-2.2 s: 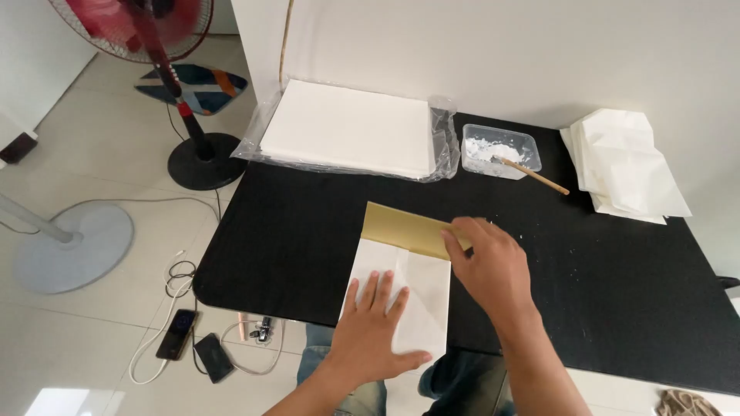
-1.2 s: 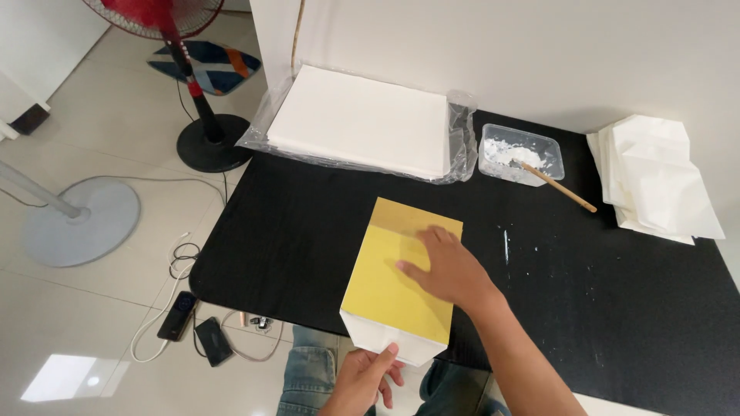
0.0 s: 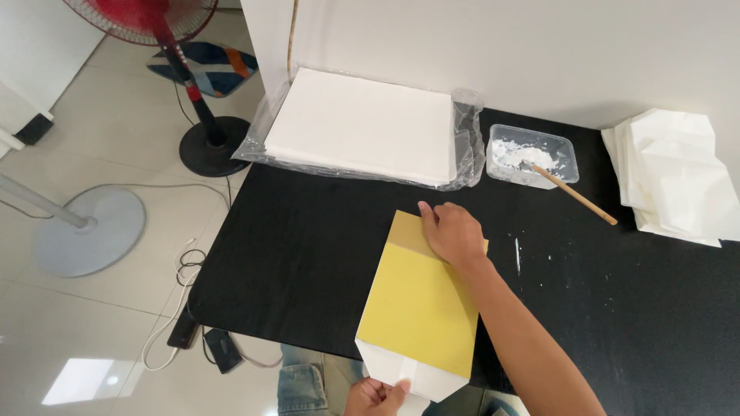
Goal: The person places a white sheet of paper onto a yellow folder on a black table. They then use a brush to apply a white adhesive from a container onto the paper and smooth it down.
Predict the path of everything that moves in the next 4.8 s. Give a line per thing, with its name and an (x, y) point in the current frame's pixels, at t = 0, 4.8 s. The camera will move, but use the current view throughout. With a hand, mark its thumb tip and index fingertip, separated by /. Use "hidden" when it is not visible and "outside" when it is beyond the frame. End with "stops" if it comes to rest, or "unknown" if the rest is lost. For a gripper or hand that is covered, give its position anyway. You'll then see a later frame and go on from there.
yellow cardboard folder template: (422, 295) (434, 223)
folded white paper bag: (409, 371) (699, 191)
right hand: (423, 206)/(438, 233) (718, 201)/outside

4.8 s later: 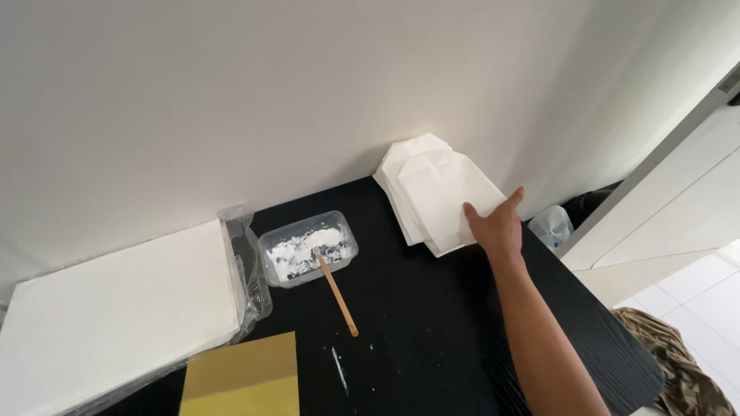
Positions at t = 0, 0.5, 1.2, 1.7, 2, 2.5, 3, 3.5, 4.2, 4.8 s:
yellow cardboard folder template: (240, 384) outside outside outside outside outside outside outside outside (251, 401)
white sheet of paper: (121, 312) (121, 312) (121, 312) (121, 312) (121, 312) (121, 312) (124, 307) (117, 317) (156, 331) outside
right hand: (466, 204)/(522, 189) (489, 277)/(563, 257) outside outside outside outside/(259, 398) outside outside outside outside

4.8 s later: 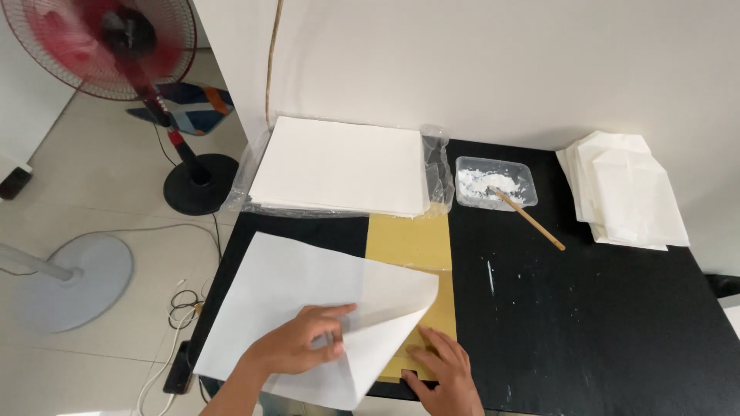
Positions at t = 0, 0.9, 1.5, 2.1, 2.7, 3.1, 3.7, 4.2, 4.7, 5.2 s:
yellow cardboard folder template: (414, 268) (411, 290) (411, 292) (402, 293) (404, 295) (403, 295) (402, 298) (401, 297) (397, 299) (405, 296)
white sheet of paper: (312, 312) (316, 343) (356, 345) (385, 348) (389, 347) (390, 348) (392, 346) (393, 349) (383, 345) (400, 352)
left hand: (342, 347)/(330, 356) (363, 365)/(352, 319) (333, 335)/(324, 305) (344, 326)/(338, 295) (344, 323)/(337, 295) (352, 326)/(334, 293) (358, 326)/(333, 288) (290, 372)/(271, 405) (296, 304)/(290, 325) (376, 309)/(370, 321)
right hand: (405, 372)/(408, 352) (422, 349)/(422, 331) (416, 362)/(420, 340) (406, 377)/(397, 356) (405, 367)/(438, 321) (403, 366)/(445, 316) (414, 359)/(442, 313) (404, 382)/(442, 315) (395, 383)/(435, 319) (393, 378)/(434, 318)

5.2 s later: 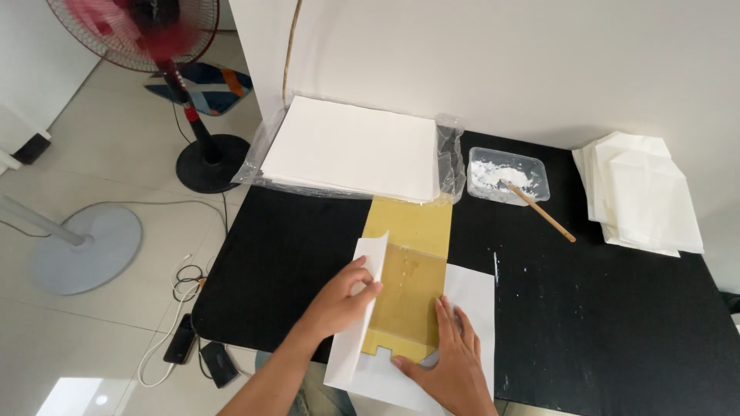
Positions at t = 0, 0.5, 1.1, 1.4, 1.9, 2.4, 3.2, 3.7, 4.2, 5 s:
yellow cardboard folder template: (408, 275) (409, 272) (398, 273) (397, 271) (397, 269) (393, 267) (387, 273) (389, 268) stops
white sheet of paper: (399, 329) (399, 322) (386, 317) (383, 316) (385, 318) (385, 316) (386, 323) (386, 323) (386, 323) (393, 322)
left hand: (379, 285)/(371, 297) (364, 286)/(336, 255) (312, 253)/(291, 263) (321, 251)/(305, 260) (361, 321)/(353, 278) (360, 322)/(353, 275) (357, 337)/(353, 288) (348, 341)/(362, 314) (347, 330)/(351, 336) (345, 308)/(310, 265)
right hand: (390, 355)/(435, 301) (391, 362)/(432, 304) (394, 357)/(440, 303) (398, 357)/(442, 302) (397, 353)/(437, 299) (394, 351)/(443, 299) (392, 368)/(436, 299) (416, 360)/(419, 313) (420, 354)/(416, 343) (404, 361)/(432, 310)

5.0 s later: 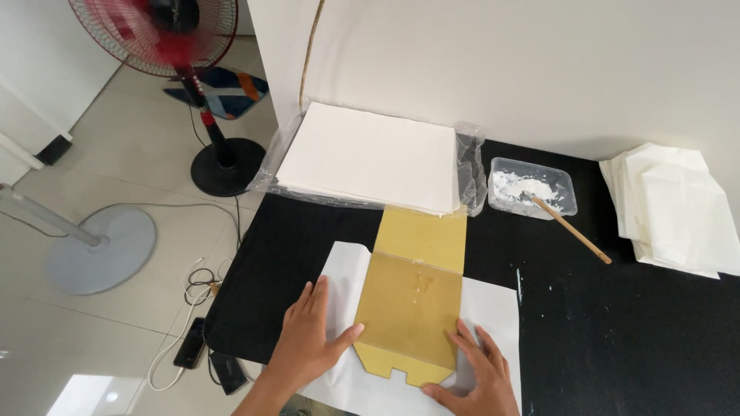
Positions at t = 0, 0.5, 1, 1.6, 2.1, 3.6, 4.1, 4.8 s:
yellow cardboard folder template: (414, 294) (435, 285) stops
left hand: (361, 326)/(325, 278) (362, 290)/(364, 299) (392, 282)/(378, 265) (397, 315)/(397, 276) (401, 306)/(397, 268) (396, 315)/(391, 279) (391, 382)/(381, 324) (355, 358)/(370, 336)
right hand: (422, 383)/(452, 329) (421, 381)/(453, 327) (423, 376)/(451, 331) (419, 380)/(449, 329) (415, 381)/(446, 329) (396, 338)/(406, 304) stops

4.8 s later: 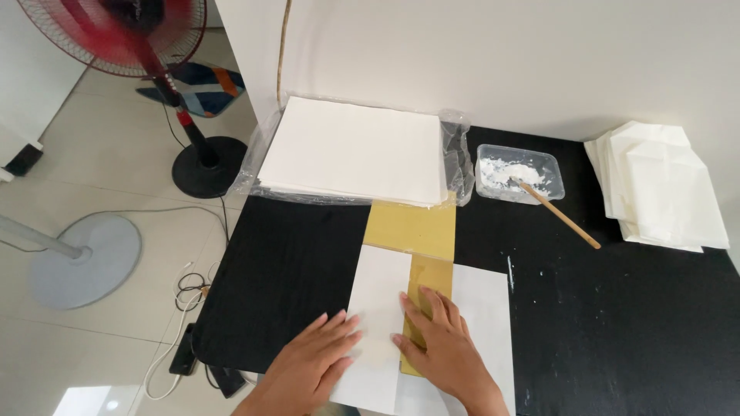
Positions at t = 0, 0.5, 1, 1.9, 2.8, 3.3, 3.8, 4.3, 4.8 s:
white sheet of paper: (414, 335) (416, 337) (419, 337) (400, 332) (402, 330) (401, 330) (402, 319) stops
left hand: (351, 358)/(366, 333) (390, 340)/(392, 277) (392, 343)/(393, 274) (405, 324)/(396, 263) (405, 335)/(406, 275) (406, 338)/(406, 274) (407, 328)/(407, 268) (408, 318)/(407, 267) (411, 290)/(409, 255)
right hand: (395, 335)/(401, 297) (442, 315)/(473, 278) (470, 332)/(521, 313) (406, 305)/(424, 326) (439, 307)/(439, 282) (435, 390)/(445, 321) outside/(443, 373) outside/(446, 402) (399, 396)/(404, 365)

